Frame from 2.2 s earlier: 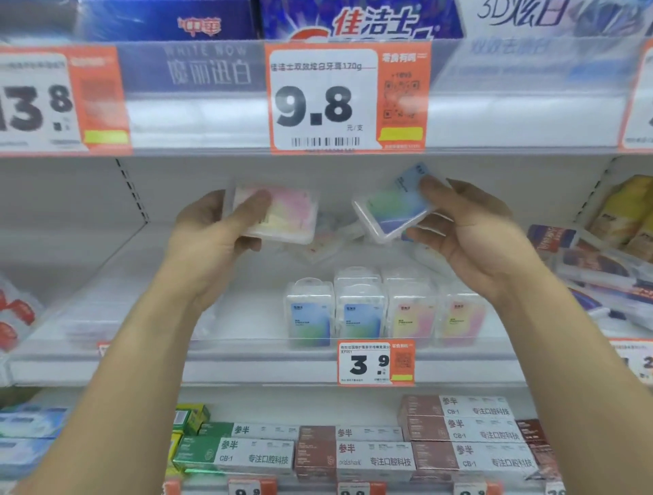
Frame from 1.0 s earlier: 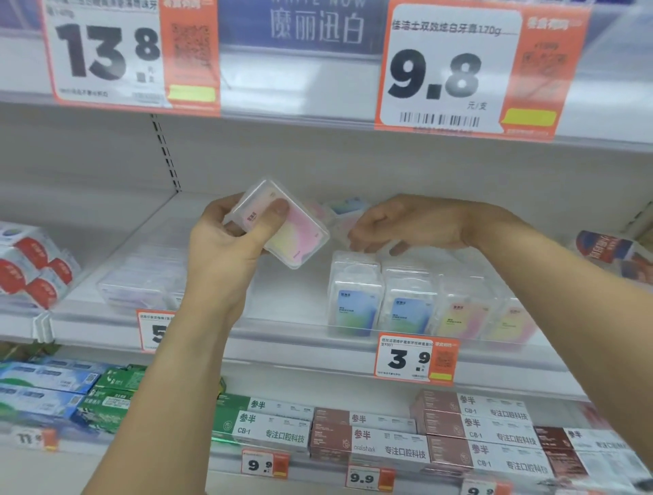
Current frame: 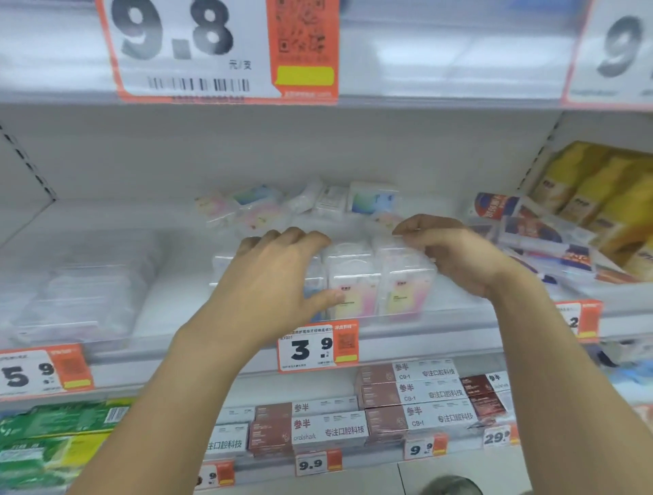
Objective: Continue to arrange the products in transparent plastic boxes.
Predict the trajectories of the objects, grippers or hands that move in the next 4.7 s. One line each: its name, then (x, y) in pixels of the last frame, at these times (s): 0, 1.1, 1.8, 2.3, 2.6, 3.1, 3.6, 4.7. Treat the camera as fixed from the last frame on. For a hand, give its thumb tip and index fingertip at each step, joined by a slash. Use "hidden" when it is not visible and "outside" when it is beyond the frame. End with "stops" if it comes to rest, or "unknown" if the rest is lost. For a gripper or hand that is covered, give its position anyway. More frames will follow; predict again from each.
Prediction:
clear floss box with pink-yellow label: (386, 221) (392, 221) (387, 196) (388, 180) (358, 177) (317, 192) (295, 221) (287, 233)
clear floss box with pink-yellow label: (261, 218) (261, 218) (263, 219) (235, 177) (229, 180) (235, 210) (243, 239) (243, 241)
left hand: (348, 291)/(331, 238) (312, 273)/(283, 225) (262, 245)/(246, 211) (221, 161)/(222, 151) (196, 141)/(224, 159) (218, 200)/(224, 171) (248, 222)/(263, 220) (248, 227)/(253, 241)
right hand: (403, 247)/(394, 242) (390, 232)/(405, 206) (394, 195)/(398, 178) (379, 170)/(388, 154) (356, 176)/(368, 115) (318, 199)/(330, 158) (306, 219)/(293, 207) (285, 226)/(281, 230)

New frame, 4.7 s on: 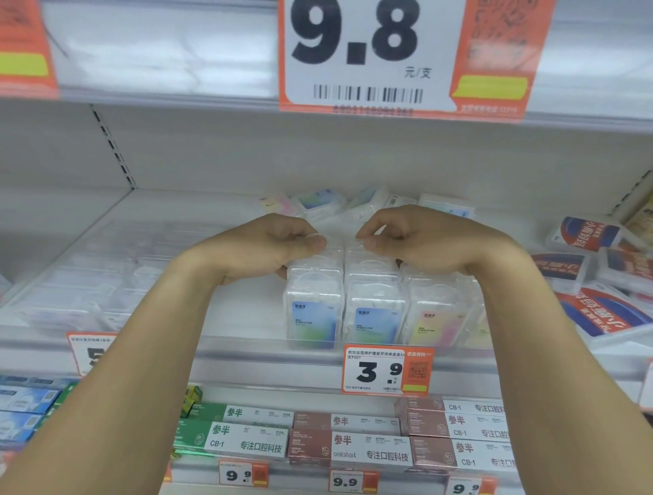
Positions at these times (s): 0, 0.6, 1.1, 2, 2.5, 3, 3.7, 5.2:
clear floss box with pink-yellow label: (368, 248) (488, 257) stops
clear floss box with pink-yellow label: (317, 250) (425, 251) stops
clear floss box with blue-green label: (447, 208) (447, 208) (447, 208) (502, 193) (450, 179) (378, 198) (365, 193) (369, 248)
clear floss box with blue-green label: (367, 201) (367, 201) (367, 201) (375, 194) (313, 217) (285, 248) (299, 200) (314, 252)
left hand: (325, 236)/(325, 250) (439, 233)/(421, 245) (434, 254)/(420, 263) (375, 214)/(376, 181) (337, 185)/(333, 194) (292, 243)/(281, 250) (287, 204)/(280, 185) (329, 240)/(330, 259)
right hand: (363, 239)/(356, 242) (485, 239)/(475, 244) (472, 255)/(459, 256) (502, 167)/(498, 175) (458, 163)/(449, 167) (384, 190)/(379, 176) (369, 185)/(370, 162) (341, 228)/(356, 251)

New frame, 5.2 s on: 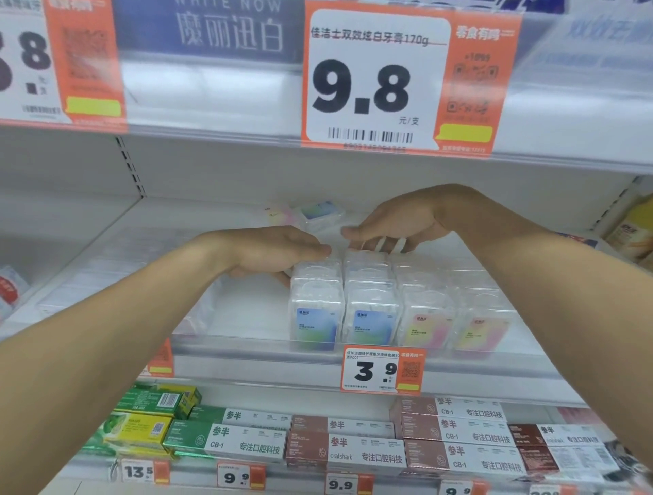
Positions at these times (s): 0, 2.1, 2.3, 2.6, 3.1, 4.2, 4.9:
clear floss box with pink-yellow label: (284, 216) (382, 197) (413, 225) (413, 248) stops
clear floss box with blue-green label: (318, 213) hidden (368, 248) stops
clear floss box with blue-green label: hidden hidden hidden hidden hidden (388, 193) (318, 229)
clear floss box with pink-yellow label: hidden hidden hidden hidden hidden (473, 203) (461, 230)
right hand: (342, 238)/(355, 260) (390, 181)/(379, 179) (410, 214)/(408, 196) (403, 245)/(398, 249) (431, 191)/(433, 224) (474, 187)/(470, 183) (469, 216)/(464, 216)

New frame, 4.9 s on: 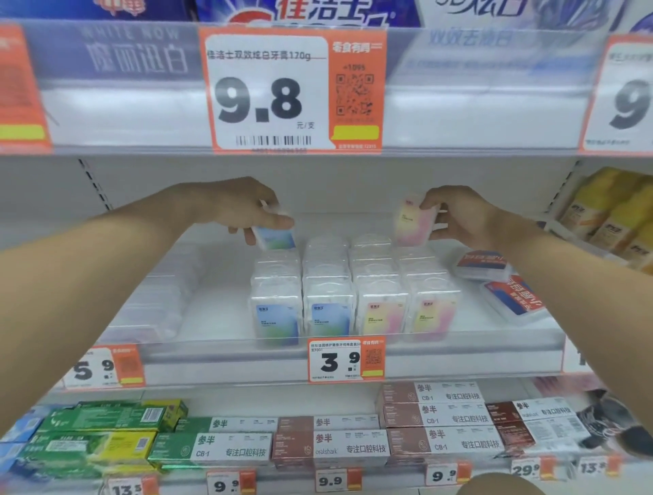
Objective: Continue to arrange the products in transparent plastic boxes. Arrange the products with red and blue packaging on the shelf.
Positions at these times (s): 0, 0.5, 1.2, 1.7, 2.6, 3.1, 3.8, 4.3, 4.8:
clear floss box with blue-green label: (273, 231) (281, 247) hidden hidden hidden (288, 248) hidden hidden hidden
clear floss box with pink-yellow label: (414, 221) (413, 245) hidden hidden hidden (410, 244) stops
red and blue floss pack: hidden hidden hidden hidden hidden hidden (522, 282) (540, 272) (531, 296)
red and blue floss pack: hidden hidden hidden hidden hidden hidden (589, 280) outside (606, 269)
left hand: (295, 220)/(278, 222) (298, 245)/(292, 256) (307, 229)/(299, 217) (367, 267)/(356, 231) (337, 270)/(315, 234) (565, 313)/(559, 287) (548, 309)/(512, 257) (555, 283)/(535, 239) (531, 274)/(518, 261)
right hand: (420, 207)/(415, 207) (393, 234)/(393, 244) (402, 221)/(422, 237) (407, 243)/(427, 246) (447, 223)/(436, 209) (539, 296)/(561, 257) (551, 284)/(582, 256) (652, 282)/outside (590, 279)/(628, 260)

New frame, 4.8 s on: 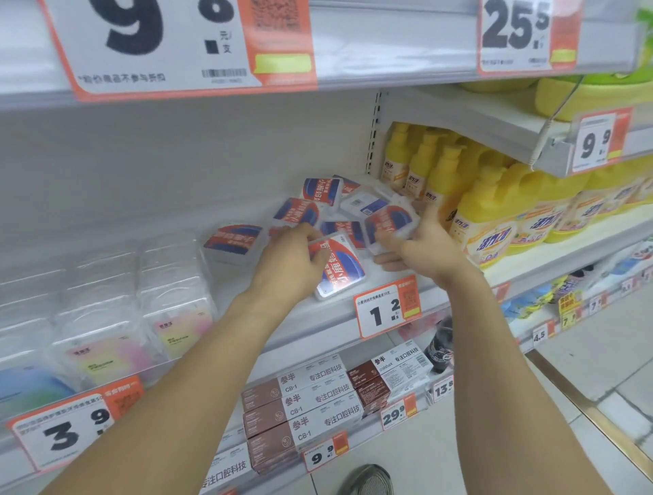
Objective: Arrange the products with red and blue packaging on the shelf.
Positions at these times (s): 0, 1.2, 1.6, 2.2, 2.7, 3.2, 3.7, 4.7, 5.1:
red and blue floss pack: (336, 265) (347, 276) stops
red and blue floss pack: (390, 223) (398, 254) (397, 259) stops
red and blue floss pack: hidden (321, 233) (321, 233) (312, 232) (334, 230) (333, 217) (311, 226) (321, 200) (323, 231)
red and blue floss pack: (365, 203) (365, 203) (365, 203) (359, 205) (381, 200) (413, 177) (387, 201) (362, 225) (362, 225)
left hand: (324, 245)/(316, 233) (348, 271)/(348, 242) (346, 258)/(343, 241) (333, 246)/(303, 207) (328, 211)/(346, 199) (321, 196)/(300, 166) (303, 203)/(300, 193) (308, 198)/(302, 193) (329, 238)/(313, 201)
right hand: (378, 237)/(411, 210) (394, 256)/(415, 241) (397, 256)/(416, 243) (348, 225)/(362, 189) (405, 178)/(400, 179) (425, 161)/(438, 163) (396, 185)/(395, 172) (330, 200)/(336, 181) (333, 207)/(318, 194)

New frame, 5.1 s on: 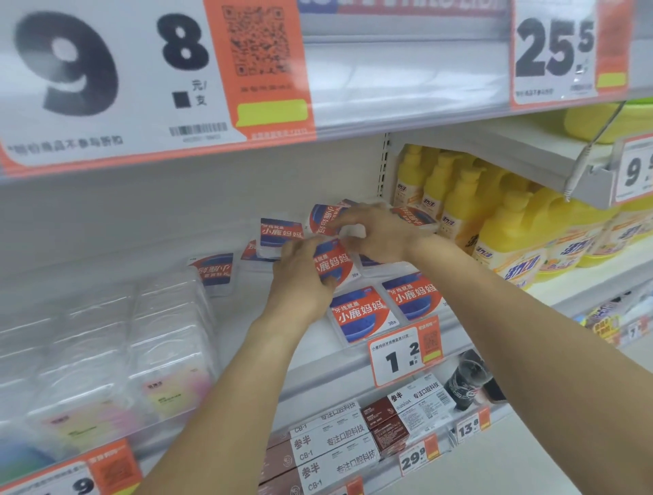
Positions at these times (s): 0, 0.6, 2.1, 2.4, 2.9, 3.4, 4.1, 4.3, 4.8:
red and blue floss pack: (333, 262) (342, 271) (343, 276) stops
red and blue floss pack: (373, 260) (382, 258) (392, 267) stops
red and blue floss pack: (280, 235) (280, 235) (287, 238) (287, 238) (349, 260) (340, 261) (342, 259) (342, 259) (332, 262)
red and blue floss pack: (413, 216) (413, 216) (372, 237) (372, 234) (389, 263) (389, 251) (381, 247) stops
left hand: (339, 272)/(321, 232) (352, 284)/(347, 261) (289, 267)/(289, 217) (290, 277)/(285, 222) (366, 293)/(350, 248) (359, 288)/(345, 251) (363, 287)/(351, 250) (365, 281)/(355, 252) (343, 221)/(317, 206)
right hand: (343, 237)/(327, 223) (381, 265)/(381, 237) (366, 243)/(376, 224) (369, 259)/(372, 221) (386, 244)/(388, 228) (389, 241)/(409, 246) (377, 238)/(390, 245) (382, 232)/(398, 241) (345, 199)/(361, 201)

